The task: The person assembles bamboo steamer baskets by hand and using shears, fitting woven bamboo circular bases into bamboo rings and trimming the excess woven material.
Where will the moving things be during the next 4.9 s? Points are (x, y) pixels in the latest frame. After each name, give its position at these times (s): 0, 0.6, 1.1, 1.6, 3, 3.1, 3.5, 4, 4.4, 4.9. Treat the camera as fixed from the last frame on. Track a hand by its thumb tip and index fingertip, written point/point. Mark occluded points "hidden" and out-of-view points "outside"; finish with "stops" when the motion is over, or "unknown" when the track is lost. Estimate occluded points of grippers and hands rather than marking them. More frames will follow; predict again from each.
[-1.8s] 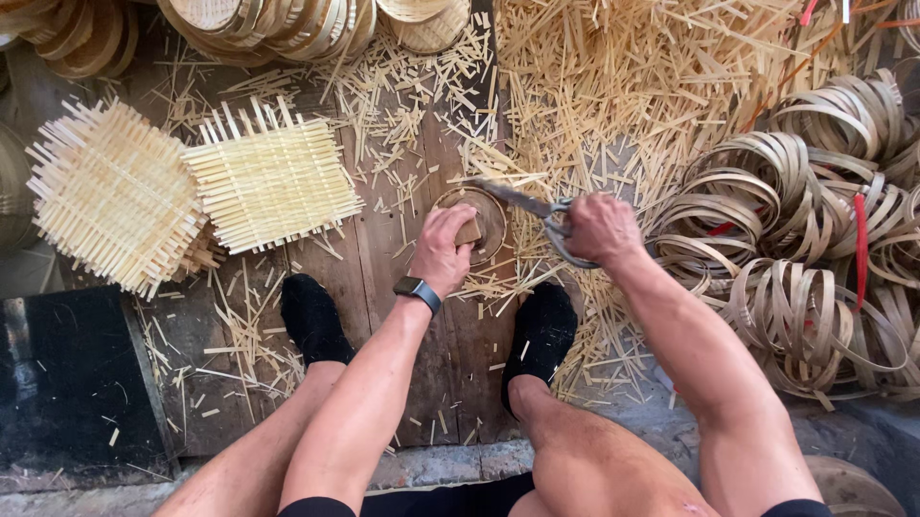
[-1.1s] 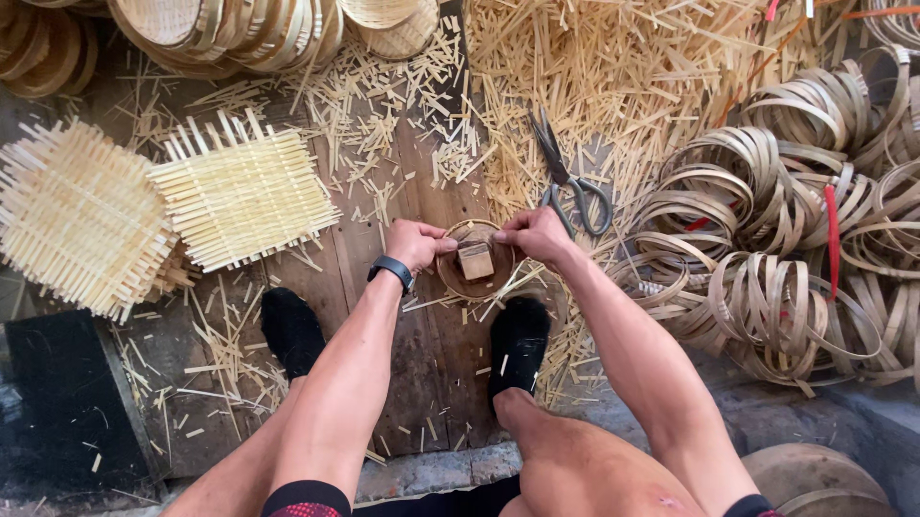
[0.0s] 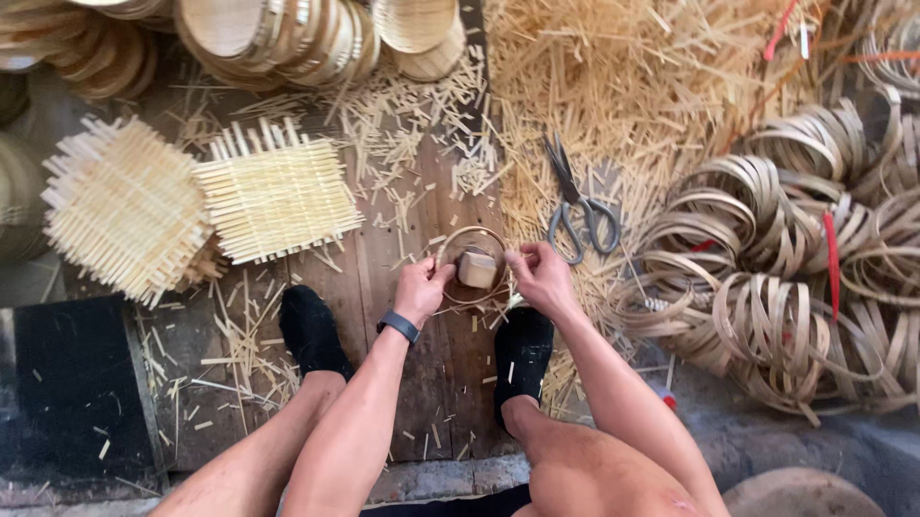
round wooden mold with block handle: (476, 267) (504, 277) (457, 266) (456, 253) hidden hidden hidden hidden hidden hidden
small round woven bamboo basket: (473, 266) (415, 280) hidden hidden hidden hidden hidden hidden hidden hidden
woven bamboo mat: (277, 198) (277, 198) (277, 198) (276, 198) (456, 252) (459, 251) (456, 252) (456, 246) (460, 246) (462, 234)
woven bamboo mat: hidden hidden hidden hidden (450, 149) (450, 149) (450, 149) (450, 149) (453, 99) (663, 128)
left hand: (453, 262)/(459, 263) (416, 225)/(416, 240) (434, 250)/(443, 267) (303, 221)/(297, 197) (461, 302)/(470, 293) (464, 307)/(459, 283) (422, 259)/(414, 248) (455, 274)/(467, 262) stops
right hand: (503, 257)/(518, 255) (517, 262)/(509, 263) (496, 261)/(473, 251) (478, 262)/(473, 259) (505, 245)/(499, 242) (499, 256)/(504, 246) (496, 257)/(503, 249) (507, 239)/(515, 242) (506, 139)/(507, 142) (635, 218)/(633, 220)

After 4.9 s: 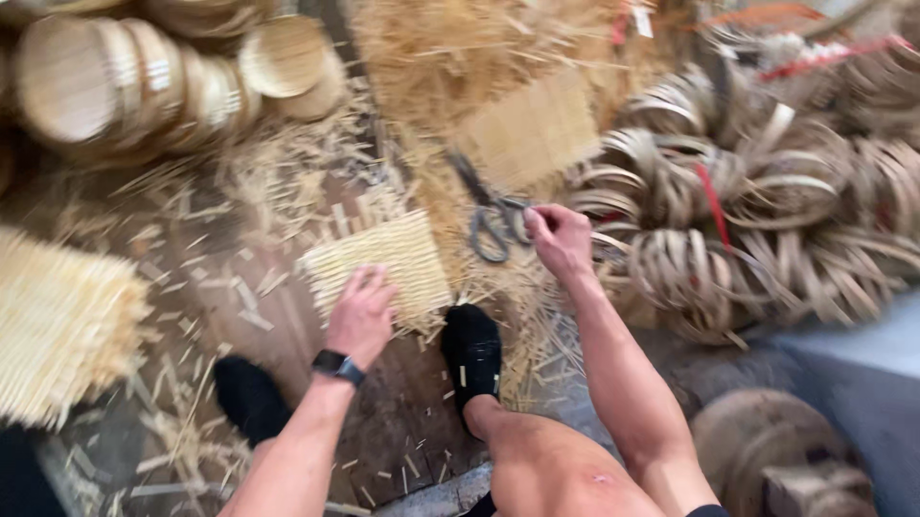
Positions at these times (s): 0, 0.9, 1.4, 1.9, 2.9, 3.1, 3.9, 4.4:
thin bamboo ring: hidden (764, 305) (610, 328) (451, 352) (393, 307) (411, 316) (402, 315) (380, 277)
left hand: (390, 310)/(395, 291) (491, 397)/(491, 358) (444, 303)/(446, 261) (396, 289)/(407, 282) (330, 259)/(335, 278) (366, 261)/(366, 282) (353, 267)/(353, 297) (339, 284)/(334, 273)
right hand: (532, 210)/(531, 212) (776, 291)/(782, 284) (542, 304)/(546, 301) (432, 313)/(433, 298) (439, 252)/(420, 275) (431, 252)/(437, 281) (422, 242)/(446, 269) (415, 256)/(424, 245)

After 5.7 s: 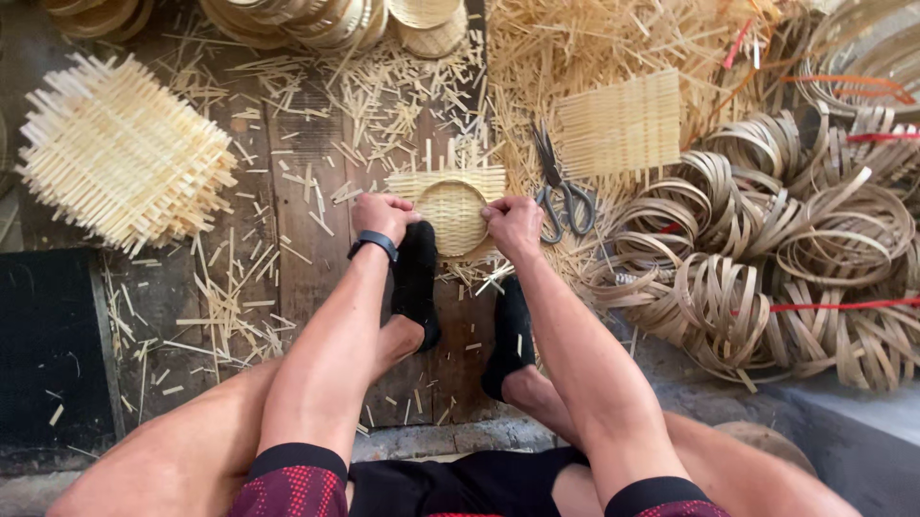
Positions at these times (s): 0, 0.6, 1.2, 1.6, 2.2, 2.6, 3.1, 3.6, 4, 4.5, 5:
metal shears: (556, 184) (556, 184) (556, 184) (556, 184) (556, 184) (547, 202) (548, 227) (520, 223) stops
left hand: (416, 216)/(407, 208) (405, 216)/(404, 217) (459, 180)/(457, 183) (461, 186)/(448, 198) (439, 241)/(447, 244) (448, 247)/(444, 211) (447, 236)/(475, 216) (458, 240)/(448, 204) (460, 243)/(461, 211) (472, 237)/(460, 207) (454, 238)/(440, 213)
right hand: (484, 210)/(490, 207) (483, 212)/(499, 225) (458, 247)/(457, 267) (478, 201)/(483, 211) (587, 233)/(598, 232) (549, 246)/(560, 227) (542, 247)/(566, 237) (550, 227)/(552, 221) (549, 223)/(558, 218) (549, 224)/(560, 221) (545, 230)/(557, 222)

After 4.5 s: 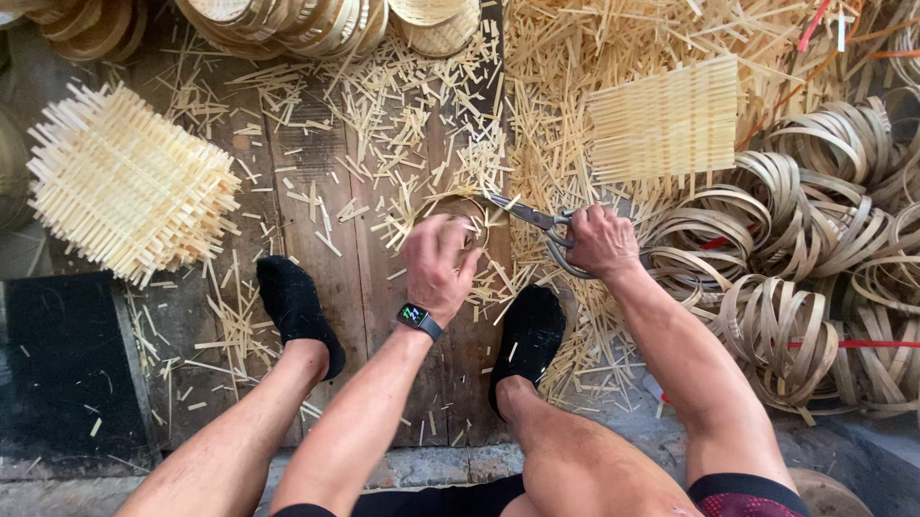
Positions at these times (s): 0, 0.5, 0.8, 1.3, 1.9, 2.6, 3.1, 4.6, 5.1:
metal shears: (548, 224) (541, 228) (543, 227) (543, 227) (532, 224) (551, 221) (542, 234) (576, 217) (576, 217)
round wooden mold with block handle: (456, 225) (455, 232) (459, 232) (458, 234) (461, 238) (463, 239) (462, 244) (484, 264) (475, 244)
woven bamboo mat: (456, 223) (455, 228) (460, 228) (458, 231) (461, 236) (463, 237) (462, 243) (482, 263) (475, 247)
thin bamboo ring: (456, 227) (455, 232) (460, 232) (458, 235) (461, 237) (463, 237) (462, 244) (483, 263) (476, 247)
left hand: (479, 250)/(464, 220) (462, 247)/(446, 221) (451, 249)/(461, 222) (466, 250)/(447, 218) (469, 252)/(480, 218) (464, 267)/(479, 236) (456, 270)/(485, 258) (463, 245)/(456, 234) (447, 257)/(455, 254)
right hand: (571, 229)/(585, 225) (566, 236)/(581, 226) (544, 239)/(576, 224) (566, 235)/(581, 221) (541, 243)/(567, 215) (582, 235)/(591, 234) (563, 241)/(580, 241) (508, 242)/(522, 250) (506, 253)/(510, 258)

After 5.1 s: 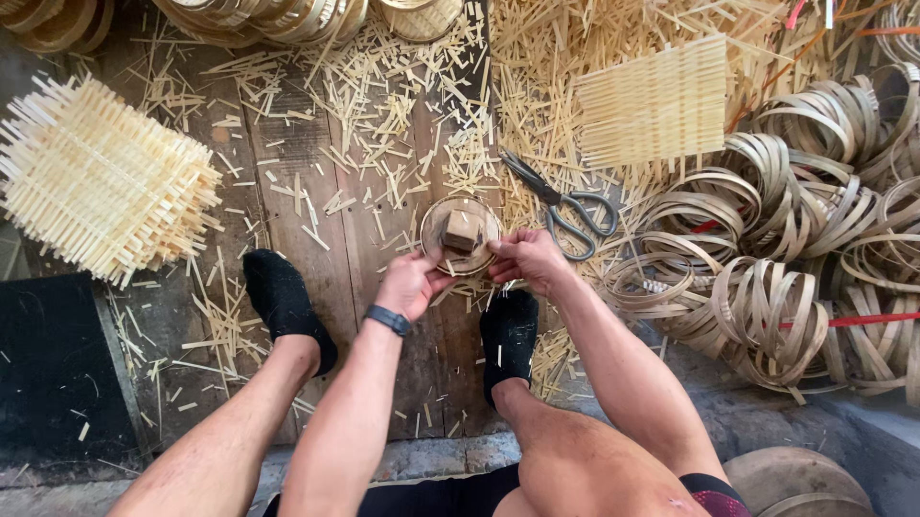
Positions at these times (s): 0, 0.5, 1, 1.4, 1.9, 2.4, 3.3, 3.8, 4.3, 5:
round wooden mold with block handle: (461, 234) (464, 251) (507, 230) (472, 228) (443, 225) hidden hidden hidden hidden hidden
woven bamboo mat: (461, 237) (459, 232) (404, 220) hidden hidden hidden hidden hidden hidden hidden
woven bamboo mat: (651, 103) (651, 103) (651, 103) (651, 103) (669, 105) (479, 193) (428, 229) (422, 210) (436, 211) (436, 211)
thin bamboo ring: (461, 237) (459, 232) (404, 220) hidden hidden hidden hidden hidden hidden hidden
thin bamboo ring: hidden hidden hidden hidden hidden hidden hidden hidden (808, 341) outside
left hand: (433, 248)/(441, 245) (444, 245)/(439, 239) (380, 165)/(382, 188) (429, 203)/(440, 224) (419, 225)/(413, 221) (391, 206)/(387, 190) (429, 256)/(425, 209) (429, 261)/(437, 233) (519, 297)/(514, 272) (593, 365)/(589, 333)
right hand: (492, 242)/(496, 247) (478, 243)/(492, 239) (527, 229)/(512, 228) (498, 229)/(477, 223) (694, 128)/(775, 89) (540, 204)/(544, 197) (476, 234)/(482, 235) (550, 225)/(557, 217) (817, 354)/(828, 354) (851, 334)/(871, 331)

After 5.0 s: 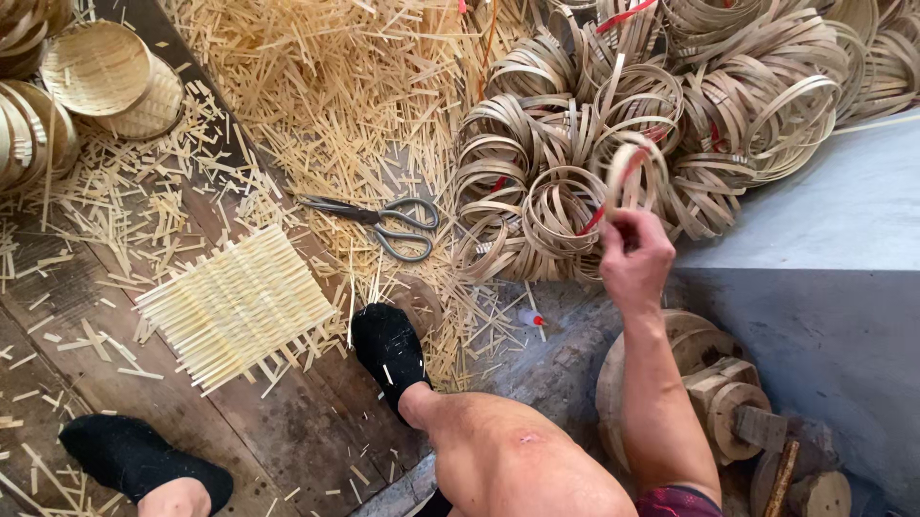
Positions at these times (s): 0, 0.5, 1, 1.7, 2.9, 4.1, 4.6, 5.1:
thin bamboo ring: (634, 180) (600, 180) (374, 279) (350, 359) (270, 342) (246, 320) (235, 305) (259, 297)
left hand: (398, 367)/(388, 342) (391, 375)/(382, 345) (320, 230)/(340, 226) (253, 269)/(284, 323) (176, 293)/(170, 329) (167, 305)/(194, 294) (176, 315)/(176, 300) (214, 313)/(206, 312)
right hand: (605, 224)/(614, 215) (568, 217)/(577, 215) (379, 359)/(379, 315) (310, 315)/(302, 314) (187, 309)/(283, 314) (245, 250)/(279, 269) (262, 272)/(267, 273) (290, 262)/(290, 253)

